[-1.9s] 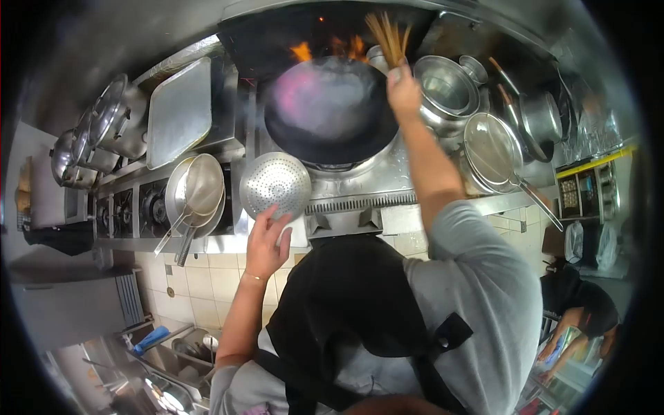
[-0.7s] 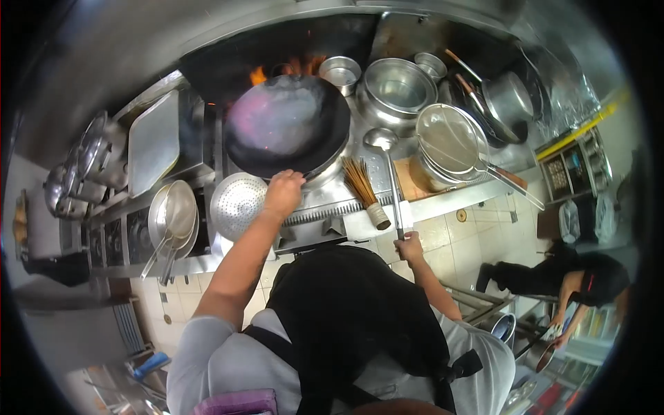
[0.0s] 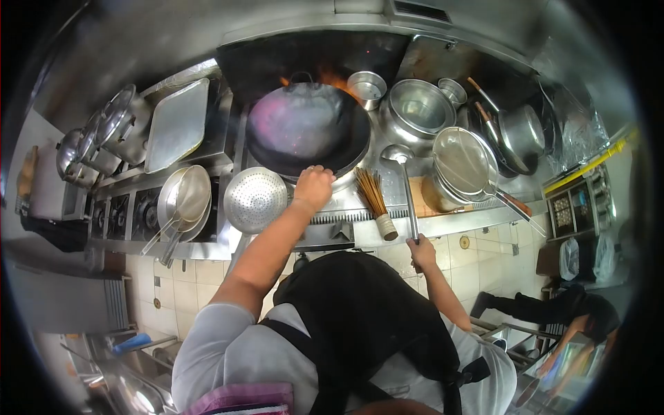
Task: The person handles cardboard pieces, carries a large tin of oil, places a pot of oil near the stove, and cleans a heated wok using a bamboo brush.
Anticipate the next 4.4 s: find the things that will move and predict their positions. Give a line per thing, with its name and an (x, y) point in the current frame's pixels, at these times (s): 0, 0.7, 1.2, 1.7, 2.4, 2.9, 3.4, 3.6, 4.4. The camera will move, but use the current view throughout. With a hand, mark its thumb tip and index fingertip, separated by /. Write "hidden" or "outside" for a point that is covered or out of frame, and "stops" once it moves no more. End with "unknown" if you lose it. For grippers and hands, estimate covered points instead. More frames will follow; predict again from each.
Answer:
black wok: (308, 128) (294, 134) (304, 140) (304, 140) hidden hidden hidden hidden hidden
long steel ladle: (405, 187) (404, 191) (399, 188) (402, 198) (398, 209) stops
left hand: (333, 177)/(327, 176) (283, 153)/(278, 152) (308, 172)/(308, 164) (337, 249)/(343, 249) (334, 344)/(332, 341) outside outside outside outside
right hand: (409, 237)/(414, 240) (404, 244)/(408, 246) (401, 241)/(409, 238) (408, 268)/(419, 260) (287, 395)/(286, 395) (277, 399)/(275, 396) (270, 403)/(269, 402) (268, 399)/(267, 396) outside

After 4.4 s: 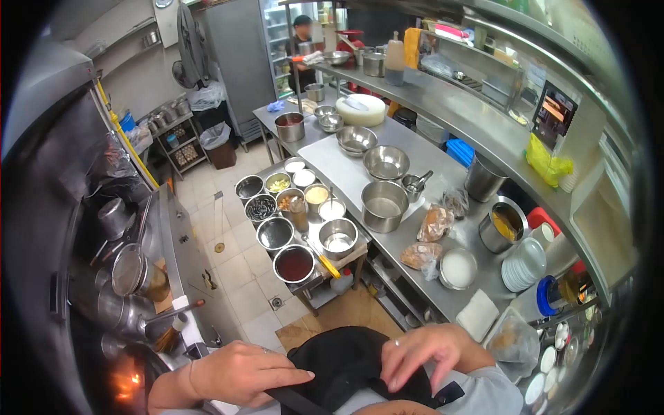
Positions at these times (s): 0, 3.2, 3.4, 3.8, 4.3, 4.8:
steel bowl of green vegetables: hidden hidden (346, 121) (410, 136) (426, 153) (431, 153)

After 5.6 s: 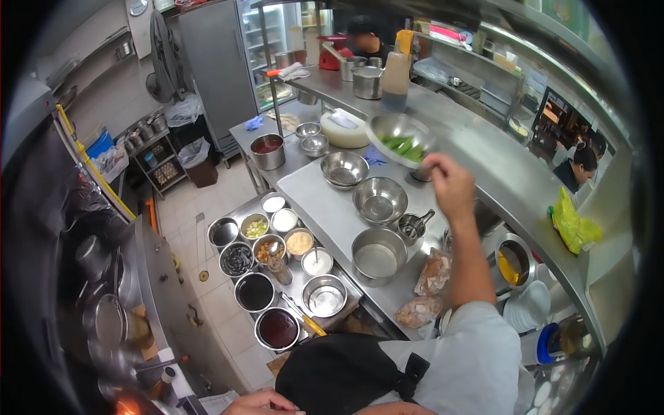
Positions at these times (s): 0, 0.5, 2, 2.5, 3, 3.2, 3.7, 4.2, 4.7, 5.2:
steel bowl of green vegetables: (400, 139) (460, 98) (481, 116) (481, 116) (481, 116) (481, 116) (481, 116) (481, 116) (481, 116) hidden
right hand: (434, 164)/(427, 157) (473, 95)/(476, 94) (325, 358)/(319, 358) (323, 362)/(315, 361) (314, 370)/(304, 368) (309, 372)/(300, 370) (294, 387)/(289, 386) (280, 404)/(274, 403) (277, 404)/(271, 404) (277, 400)/(271, 399)

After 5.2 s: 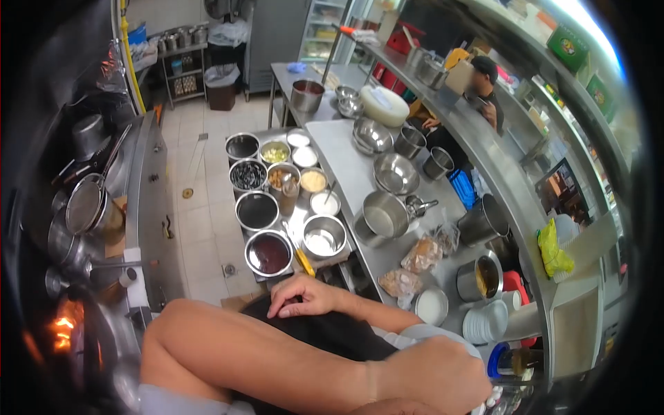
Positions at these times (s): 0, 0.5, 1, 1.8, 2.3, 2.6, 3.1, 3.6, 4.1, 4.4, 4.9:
left hand: (437, 395)/(458, 386) (284, 387)/(316, 373) (179, 396)/(188, 382) (267, 342)/(267, 340) (282, 341)/(279, 339) (257, 357)/(256, 357) (187, 353)/(191, 349) (154, 354)/(160, 347) (122, 329)/(125, 323) (120, 311)/(122, 306) (114, 307)/(116, 301)
right hand: (282, 313)/(274, 312) (270, 312)/(262, 312) (236, 339)/(227, 337) (294, 318)/(299, 312) (293, 318)/(296, 313) (286, 320)/(289, 315) (248, 314)/(250, 308) (204, 303)/(206, 300) (107, 164)/(97, 152) (121, 165)/(113, 156) (105, 202)/(104, 204)

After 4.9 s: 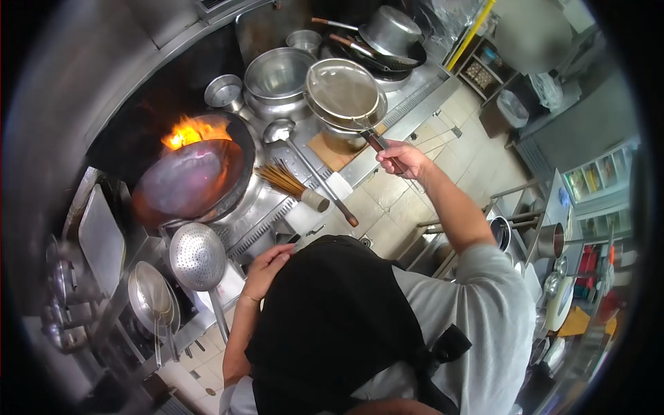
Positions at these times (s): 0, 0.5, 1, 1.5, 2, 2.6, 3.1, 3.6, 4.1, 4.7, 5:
stacked mesh strainers: (344, 92) (277, 65) (349, 67) (349, 96) (349, 93) (459, 94) (445, 75) (436, 62) stops
steel pot of oil: (345, 133) (345, 133) (345, 133) (345, 133) (345, 133) (345, 133) (345, 133) (345, 133) (344, 116) (398, 95) (422, 96)
left hand: (286, 253)/(292, 244) (275, 261)/(281, 251) (259, 264)/(266, 255) (276, 251)/(283, 243) (308, 241)/(313, 234) (320, 235)/(327, 229) (363, 204)/(354, 204) (341, 134)/(333, 134) (337, 123)/(330, 121) (393, 100)/(387, 99) (418, 101)/(412, 99)
right hand: (382, 147)/(375, 141) (318, 115)/(327, 91) (373, 133)/(371, 126) (387, 149)/(379, 142) (383, 155)/(379, 148) (445, 133)/(445, 133) (439, 99)/(439, 101) (441, 74)/(444, 74) (369, 91)/(375, 91) (422, 75)/(426, 76) (442, 80)/(444, 81)

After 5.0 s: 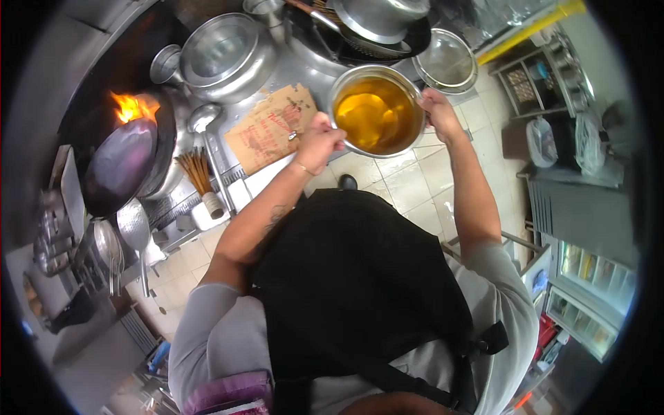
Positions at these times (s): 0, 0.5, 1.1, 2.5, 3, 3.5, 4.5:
steel pot of oil: (377, 111) (387, 113) (384, 114) (384, 114) (384, 114) (384, 113) (283, 104)
brown printed cardboard pieces: (271, 128) (271, 128) (273, 127) (268, 127) (270, 132) (268, 133) (240, 146)
left hand: (343, 129)/(332, 124) (357, 130)/(348, 127) (256, 143)/(225, 137) (259, 142)/(262, 108) (257, 147)/(260, 114) (254, 144)/(249, 118) (249, 146)/(235, 124)
right hand: (418, 96)/(419, 98) (427, 97)/(431, 102) (461, 69)/(467, 63) (418, 99)/(432, 79) (429, 133)/(434, 131) (405, 145)/(398, 143) (306, 123)/(304, 122)

